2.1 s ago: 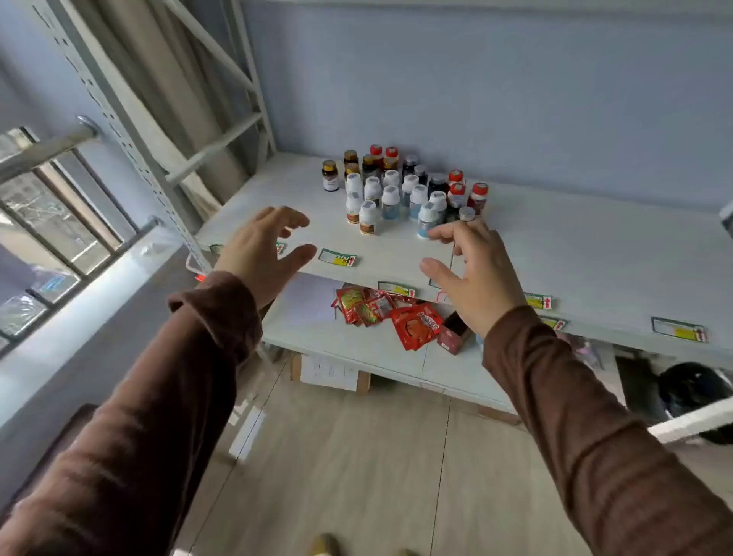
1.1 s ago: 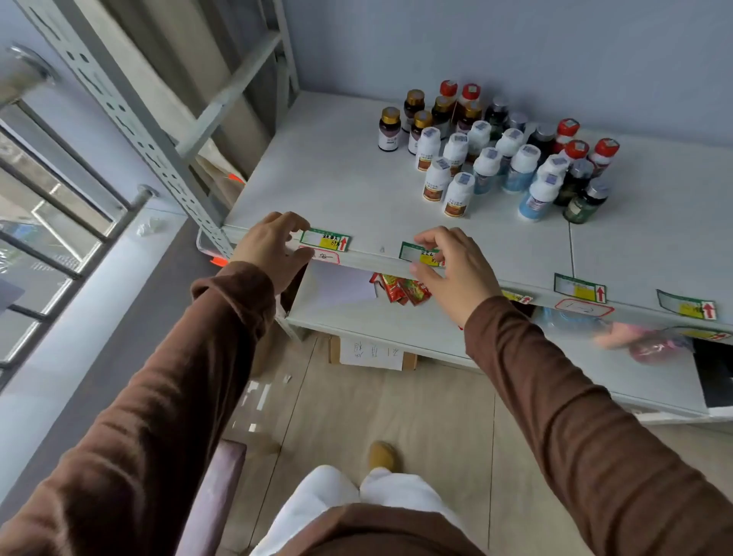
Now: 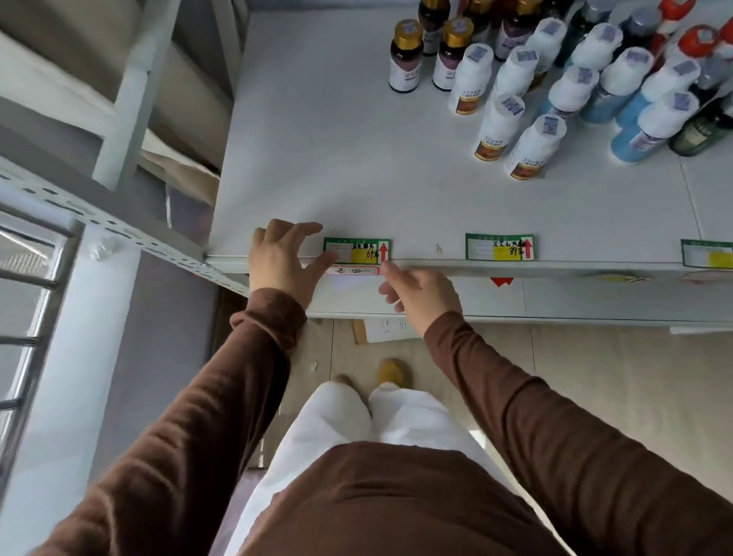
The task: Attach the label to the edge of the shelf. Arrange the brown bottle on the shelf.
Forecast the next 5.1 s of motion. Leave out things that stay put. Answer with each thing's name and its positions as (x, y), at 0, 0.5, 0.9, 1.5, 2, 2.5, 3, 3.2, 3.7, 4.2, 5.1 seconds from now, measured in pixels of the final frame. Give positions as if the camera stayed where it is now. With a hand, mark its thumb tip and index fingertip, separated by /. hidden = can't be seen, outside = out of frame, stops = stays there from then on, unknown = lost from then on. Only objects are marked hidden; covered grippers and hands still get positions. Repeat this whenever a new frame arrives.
brown bottle with gold cap: (405, 57) (405, 57) (405, 57) (405, 57) (405, 57) (405, 57) (405, 57) (405, 57) (404, 65) (390, 76) (350, 159)
left hand: (333, 252)/(319, 232) (329, 248)/(319, 229) (329, 250)/(320, 231) (329, 250)/(321, 229) (337, 229)/(337, 208) (382, 122)/(367, 89) (400, 86)/(379, 48) (406, 90)/(387, 57) (415, 83)/(398, 71) (395, 115)/(384, 87) (353, 208)/(342, 172)
right hand: (384, 260)/(382, 294) (379, 253)/(366, 291) (382, 255)/(370, 288) (383, 256)/(373, 278) (396, 244)/(398, 272) (447, 127)/(450, 102) (427, 38)/outside (421, 45)/(415, 2) (409, 51)/(405, 22) (394, 44)/(394, 26) (339, 131)/(340, 100)

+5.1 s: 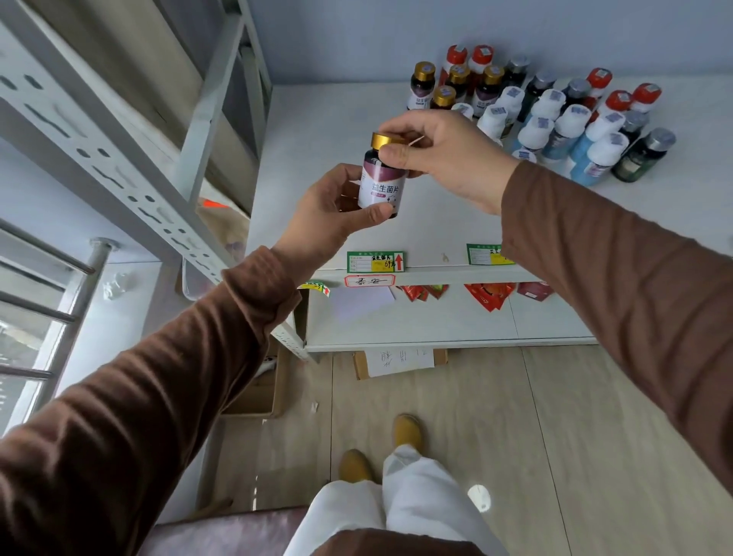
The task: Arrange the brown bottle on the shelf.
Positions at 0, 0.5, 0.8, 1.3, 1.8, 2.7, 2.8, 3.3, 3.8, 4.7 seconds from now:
brown bottle with gold cap: (383, 175) (376, 203) (373, 215) stops
brown bottle with gold cap: (443, 99) (443, 99) (443, 99) (443, 99) (443, 99) (442, 108) (440, 109) (434, 65) (409, 92) (373, 139)
left hand: (390, 208)/(377, 185) (351, 223)/(345, 189) (346, 230)/(342, 200) (349, 194)/(347, 169) (429, 148)/(421, 123) (433, 126)/(418, 110) (432, 128)/(418, 111) (426, 98)/(418, 75) (412, 128)/(399, 114) (364, 169)/(359, 138)
right hand: (381, 150)/(378, 132) (370, 200)/(374, 175) (367, 214)/(370, 189) (388, 191)/(391, 168) (464, 127)/(463, 109) (441, 96)/(440, 83) (440, 100)/(436, 86) (443, 31)/(438, 33) (411, 33)/(411, 64) (368, 133)/(368, 111)

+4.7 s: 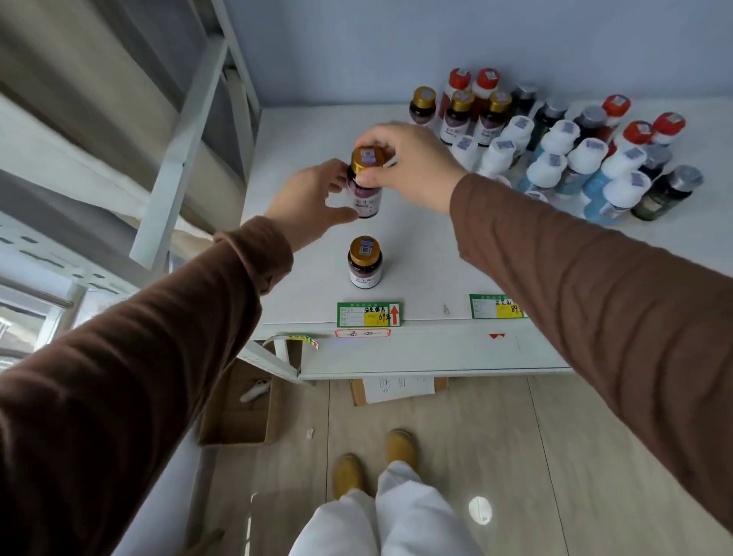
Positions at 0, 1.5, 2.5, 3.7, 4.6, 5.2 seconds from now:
brown bottle with gold cap: (365, 183) (359, 219) stops
brown bottle with gold cap: (423, 108) (423, 108) (426, 98) (400, 157) (358, 163) (355, 171)
left hand: (356, 215)/(351, 180) (417, 134)/(402, 107) (424, 124)/(412, 110) (398, 205)/(390, 175) (340, 188)/(339, 160) (333, 179)/(334, 156)
right hand: (359, 181)/(359, 154) (450, 100)/(444, 77) (435, 85)/(426, 69) (404, 133)/(391, 108) (355, 159)/(352, 136) (352, 171)/(352, 137)

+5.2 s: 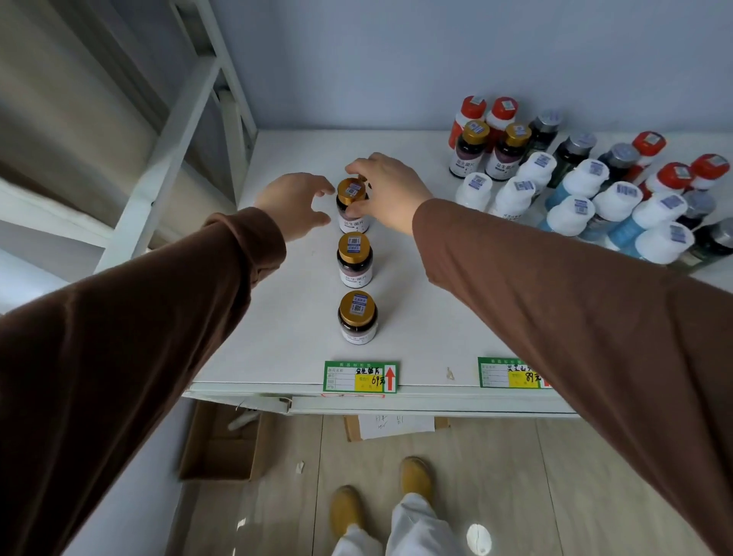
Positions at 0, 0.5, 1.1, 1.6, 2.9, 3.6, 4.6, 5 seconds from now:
brown bottle with gold cap: (468, 149) (468, 149) (473, 149) (476, 126) (380, 124) (353, 162) (355, 155) (356, 152)
left hand: (327, 215)/(330, 189) (418, 145)/(415, 118) (454, 176)/(440, 153) (467, 161)/(454, 143) (363, 158)/(360, 130) (331, 178)/(329, 157) (471, 143)/(467, 118) (487, 174)/(476, 152)
right hand: (347, 209)/(349, 170) (470, 123)/(468, 101) (478, 145)/(465, 123) (489, 109)/(476, 96) (376, 112)/(369, 89) (344, 162)/(344, 141) (515, 119)/(509, 103) (514, 144)/(503, 129)

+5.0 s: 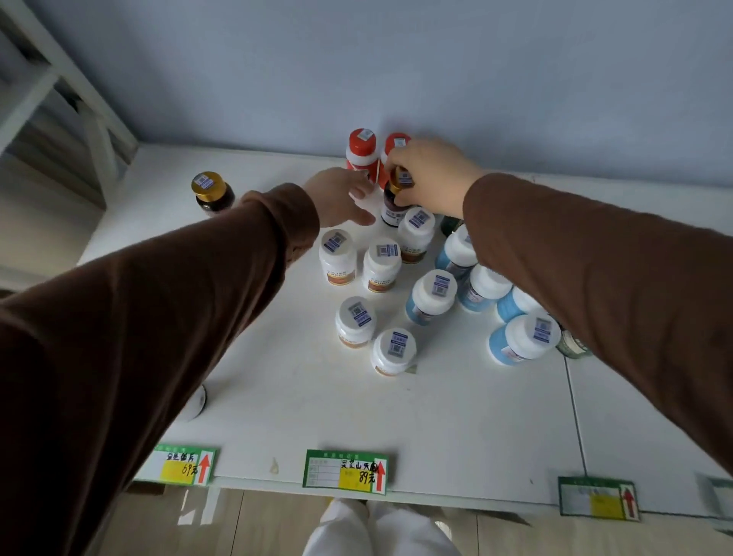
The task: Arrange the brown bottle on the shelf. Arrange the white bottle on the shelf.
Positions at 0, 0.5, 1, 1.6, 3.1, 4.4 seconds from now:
brown bottle with gold cap: (397, 197) (376, 149) (362, 143) (346, 140) (230, 156) (238, 173)
left hand: (372, 222)/(369, 192) (365, 188)/(367, 163) (338, 162)/(363, 173) (360, 181)/(343, 150) (210, 172)/(216, 145) (215, 392)/(225, 327)
right hand: (396, 194)/(389, 173) (384, 122)/(381, 113) (345, 80)/(371, 114) (339, 114)/(336, 84) (219, 158)/(229, 128) (282, 401)/(293, 349)

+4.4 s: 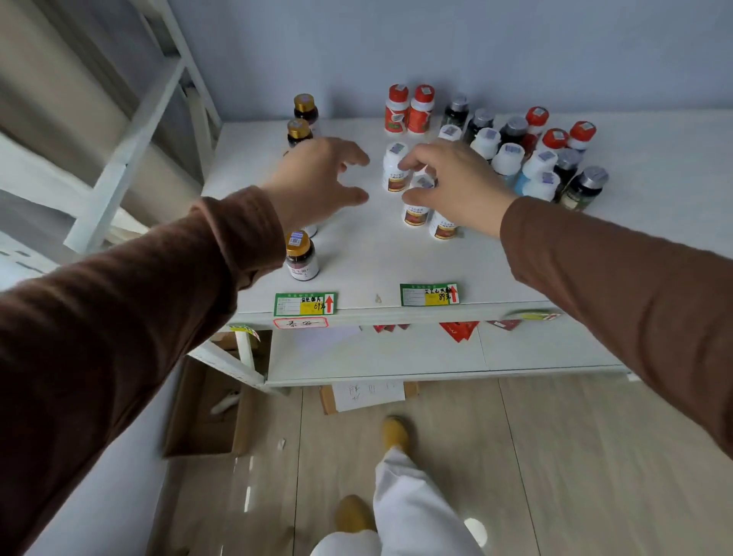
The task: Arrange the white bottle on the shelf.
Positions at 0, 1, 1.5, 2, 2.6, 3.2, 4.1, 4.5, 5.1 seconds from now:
white bottle with orange-brown label: (443, 226) (443, 226) (443, 226) (443, 226) (443, 226) (443, 226) (443, 226) (446, 215) (487, 160)
left hand: (366, 192)/(365, 157) (407, 301)/(396, 281) (405, 302)/(394, 273) (406, 303)/(400, 282) (405, 303)/(398, 283) (406, 300)/(404, 280) (440, 230)/(429, 214) (446, 233)/(433, 217) (491, 182)/(481, 173)
right hand: (404, 196)/(404, 170) (459, 306)/(473, 330) (450, 297)/(435, 335) (452, 299)/(433, 331) (454, 301)/(434, 330) (455, 296)/(443, 332) (470, 204)/(466, 182) (449, 205)/(439, 188) (503, 106)/(489, 119)

